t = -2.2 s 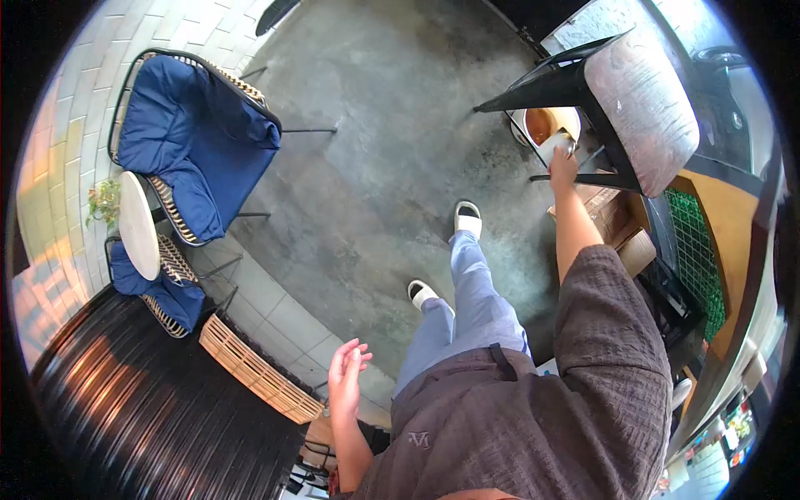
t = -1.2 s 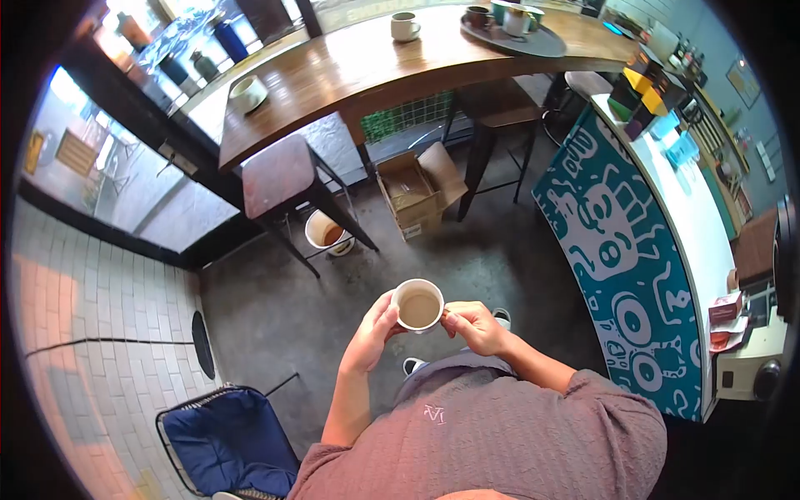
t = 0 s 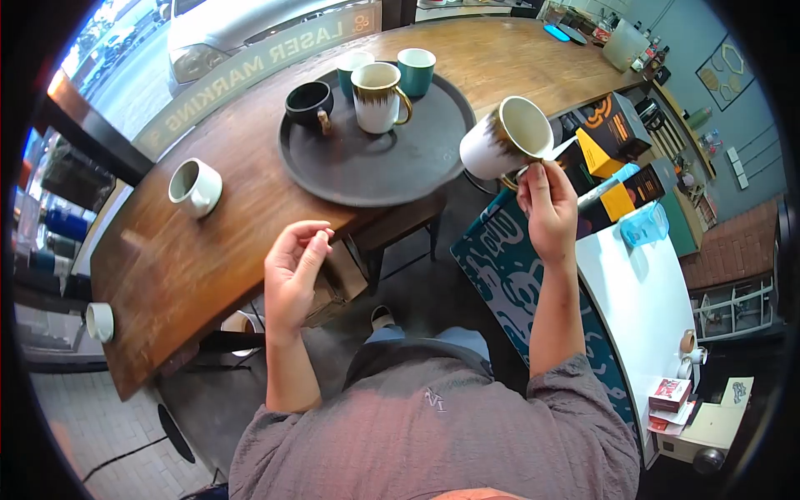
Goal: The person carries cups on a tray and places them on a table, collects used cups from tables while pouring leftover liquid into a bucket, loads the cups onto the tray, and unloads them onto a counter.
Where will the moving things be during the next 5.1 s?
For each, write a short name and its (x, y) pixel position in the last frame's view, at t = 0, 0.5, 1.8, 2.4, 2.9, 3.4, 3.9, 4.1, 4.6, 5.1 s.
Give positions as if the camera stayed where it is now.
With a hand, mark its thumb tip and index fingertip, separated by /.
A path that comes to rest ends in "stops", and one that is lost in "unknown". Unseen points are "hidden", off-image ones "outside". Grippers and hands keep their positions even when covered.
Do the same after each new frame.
white mug with gold handle: (506, 139) (453, 84) (455, 68) (455, 68) (461, 94) (582, 179) (636, 478) outside outside outside
white mug with gold handle: (376, 97) (376, 97) (376, 97) (376, 97) (404, 106) (490, 155) (601, 431) (597, 493) outside outside
black cup with wooden handle: (310, 106) (310, 106) (310, 106) (310, 106) (334, 108) (398, 125) (574, 384) (594, 459) outside outside
teal cup: (352, 71) (352, 71) (352, 71) (352, 71) (384, 77) (469, 99) (624, 378) (626, 462) outside outside
teal cup: (415, 72) (415, 72) (415, 72) (415, 72) (447, 82) (544, 132) (640, 409) (627, 484) outside outside
round dark serving tray: (378, 135) (378, 135) (385, 134) (394, 139) (396, 150) (469, 200) (570, 427) (570, 486) outside outside
left hand: (322, 237)/(326, 225) (310, 175)/(289, 168) (288, 115)/(292, 113) (306, 116)/(303, 107) (309, 120)/(307, 111) (368, 136)/(386, 121) (548, 364)/(557, 353) (577, 437)/(584, 430) (608, 496)/(611, 494) outside
right hand: (534, 165)/(522, 174) (466, 104)/(463, 115) (474, 128)/(480, 122) (483, 128)/(491, 125) (490, 138)/(489, 134) (570, 224)/(575, 208) (603, 469)/(616, 458) outside outside outside

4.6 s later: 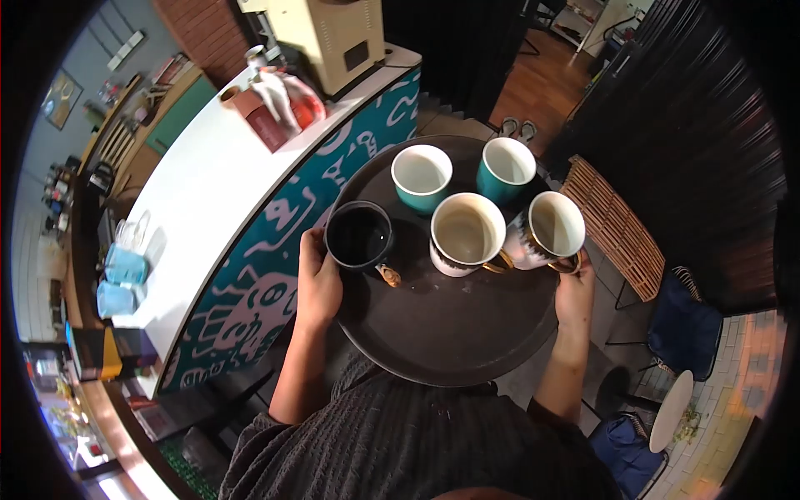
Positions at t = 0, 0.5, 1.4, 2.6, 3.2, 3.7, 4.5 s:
white mug with gold handle: (546, 231) (578, 59) outside outside outside outside (219, 8)
white mug with gold handle: (466, 234) (533, 60) outside outside outside outside (220, 12)
black cup with wooden handle: (359, 236) (466, 50) outside outside outside outside (220, 15)
teal cup: (421, 177) (509, 25) outside outside outside outside (209, 10)
teal cup: (505, 170) (550, 28) outside outside outside outside (207, 10)
round dark serving tray: (448, 262) (512, 92) (485, 9) outside outside outside (227, 19)
left hand: (337, 242)/(336, 232) (442, 66)/(441, 60) (444, 11)/(439, 8) outside outside outside (221, 29)/(219, 32)
right hand: (559, 248)/(558, 231) (594, 120)/(594, 117) (513, 5)/outside outside outside outside (223, 9)/(219, 17)

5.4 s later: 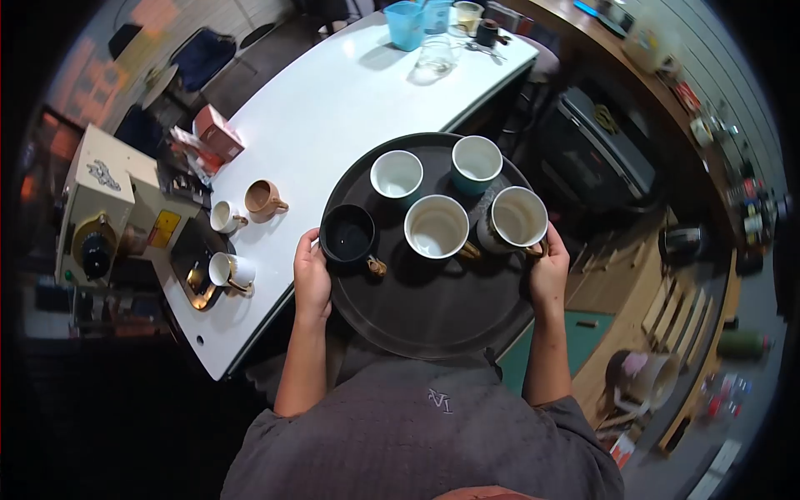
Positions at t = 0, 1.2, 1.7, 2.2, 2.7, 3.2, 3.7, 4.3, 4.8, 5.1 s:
white mug with gold handle: (514, 220) (386, 88) (372, 85) (372, 85) (369, 76) (369, 38) (272, 46) (232, 153) (221, 166) (216, 171)
white mug with gold handle: (438, 229) (351, 101) (343, 98) stops
black cup with wooden handle: (349, 235) (315, 136) (314, 132) (314, 132) (313, 129) (315, 138) (288, 215) (261, 242) (253, 239) (254, 240)
teal cup: (398, 177) (318, 105) (312, 104) stops
teal cup: (476, 165) (345, 76) (336, 75) stops
round dark serving tray: (432, 247) (361, 136) (356, 131) stops
left hand: (325, 240)/(327, 229) (305, 164)/(302, 162) (305, 167)/(303, 163) (298, 165)/(290, 163) (325, 121)/(338, 129) (331, 144)/(343, 145) (303, 225)/(320, 225) (271, 251)/(286, 251) (261, 247)/(276, 247) (261, 247)/(276, 246)
right hand: (532, 233)/(535, 213) (399, 74)/(396, 78) (386, 65)/(384, 69) (388, 71)/(387, 72) (383, 67)/(386, 73) (384, 29)/(384, 35) (291, 33)/(290, 43) (237, 148)/(245, 156) (227, 161)/(235, 168) (224, 169)/(232, 173)

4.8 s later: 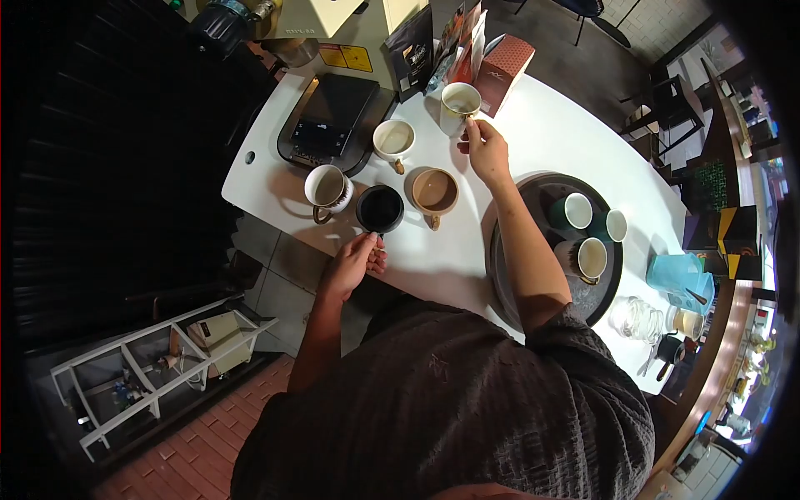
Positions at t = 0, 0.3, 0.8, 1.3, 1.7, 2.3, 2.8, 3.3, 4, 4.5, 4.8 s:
white mug with gold handle: (584, 259) (584, 259) (584, 259) (584, 259) (584, 259) (584, 259) (584, 259) (584, 259) (584, 259) (572, 263) (489, 285)
black cup with wooden handle: (380, 209) (381, 207) (379, 196) (375, 186) stops
teal cup: (571, 211) (571, 211) (569, 207) (568, 203) (490, 155) (440, 137) (433, 129) stops
teal cup: (610, 226) (610, 226) (610, 226) (610, 226) (610, 226) (610, 226) (610, 226) (610, 226) (654, 255) (667, 270) (641, 237)
left hand: (373, 234)/(381, 248) (373, 231)/(382, 244) (375, 221)/(385, 233) (374, 212)/(385, 221) (361, 241)/(370, 240) (335, 273)/(346, 272) (323, 269)/(332, 265) (400, 253)/(408, 252) (576, 284)/(579, 238) (581, 287)/(585, 247) (509, 308)/(497, 269)
right hand: (469, 120)/(463, 130) (456, 115)/(457, 123) (538, 164)/(559, 149) (556, 219)/(576, 185) (490, 176)/(496, 137) (446, 158)/(439, 120) (432, 149)/(439, 106) (569, 181)/(589, 161) (640, 255)/(659, 237) (646, 266)/(661, 249) (607, 224)/(620, 198)

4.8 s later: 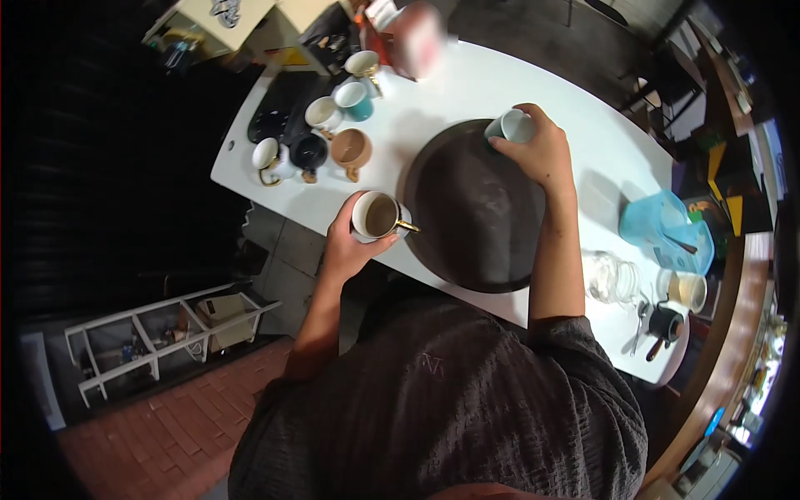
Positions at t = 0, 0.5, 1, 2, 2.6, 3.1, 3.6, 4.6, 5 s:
white mug with gold handle: (379, 216) (309, 216) (311, 202) (312, 198) (310, 198) (310, 196) (310, 192) (313, 183) (314, 182)
teal cup: (354, 101) (354, 101) (354, 101) (332, 97) (350, 106) (341, 98) (331, 89) stops
teal cup: (511, 129) (375, 109) (343, 105) (258, 119) (258, 119) (258, 119) (258, 119) (339, 104) (344, 102)
left hand: (394, 236)/(375, 196) (321, 229)/(299, 202) (319, 215)/(299, 184) (318, 213)/(296, 181) (318, 213)/(296, 182) (317, 215)/(295, 180) (318, 209)/(294, 174) (317, 200)/(295, 168) (317, 201)/(295, 174)
right hand: (500, 140)/(521, 113) (394, 121)/(403, 93) (373, 123)/(389, 92) (333, 124)/(317, 99) (348, 95)/(338, 92) (344, 87)/(327, 83) (337, 88)/(316, 74) (362, 122)/(364, 85) (352, 119)/(357, 79)

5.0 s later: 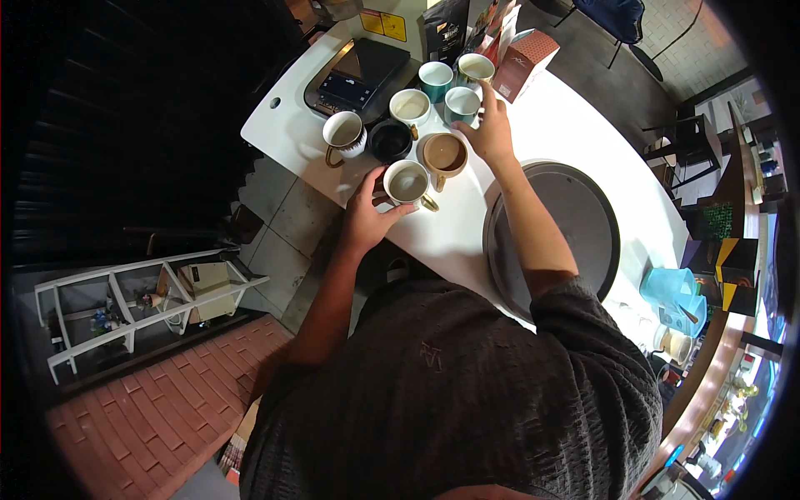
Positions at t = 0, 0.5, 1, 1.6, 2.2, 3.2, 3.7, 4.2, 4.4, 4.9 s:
round dark serving tray: (551, 244) (551, 244) (551, 244) (551, 244) (560, 249) (298, 396) (281, 453) (277, 442) (277, 444) (274, 449)
light brown cup: (444, 154) (442, 151) (441, 137) (440, 136) (440, 136) hidden hidden hidden hidden hidden
left hand: (412, 208)/(388, 168) (412, 206)/(387, 170) (412, 201)/(388, 163) (410, 196)/(386, 158) (508, 228)/(488, 209) (283, 444)/(268, 431) (299, 485)/(304, 480) (301, 469)/(307, 464) (300, 470)/(305, 464) (291, 480)/(301, 474)
right hand: (457, 126)/(478, 87) (443, 173)/(466, 143) (442, 155)/(463, 132) (489, 164)/(509, 150) (598, 274)/(622, 276) (370, 367)/(381, 341) (258, 424)/(247, 412) stops

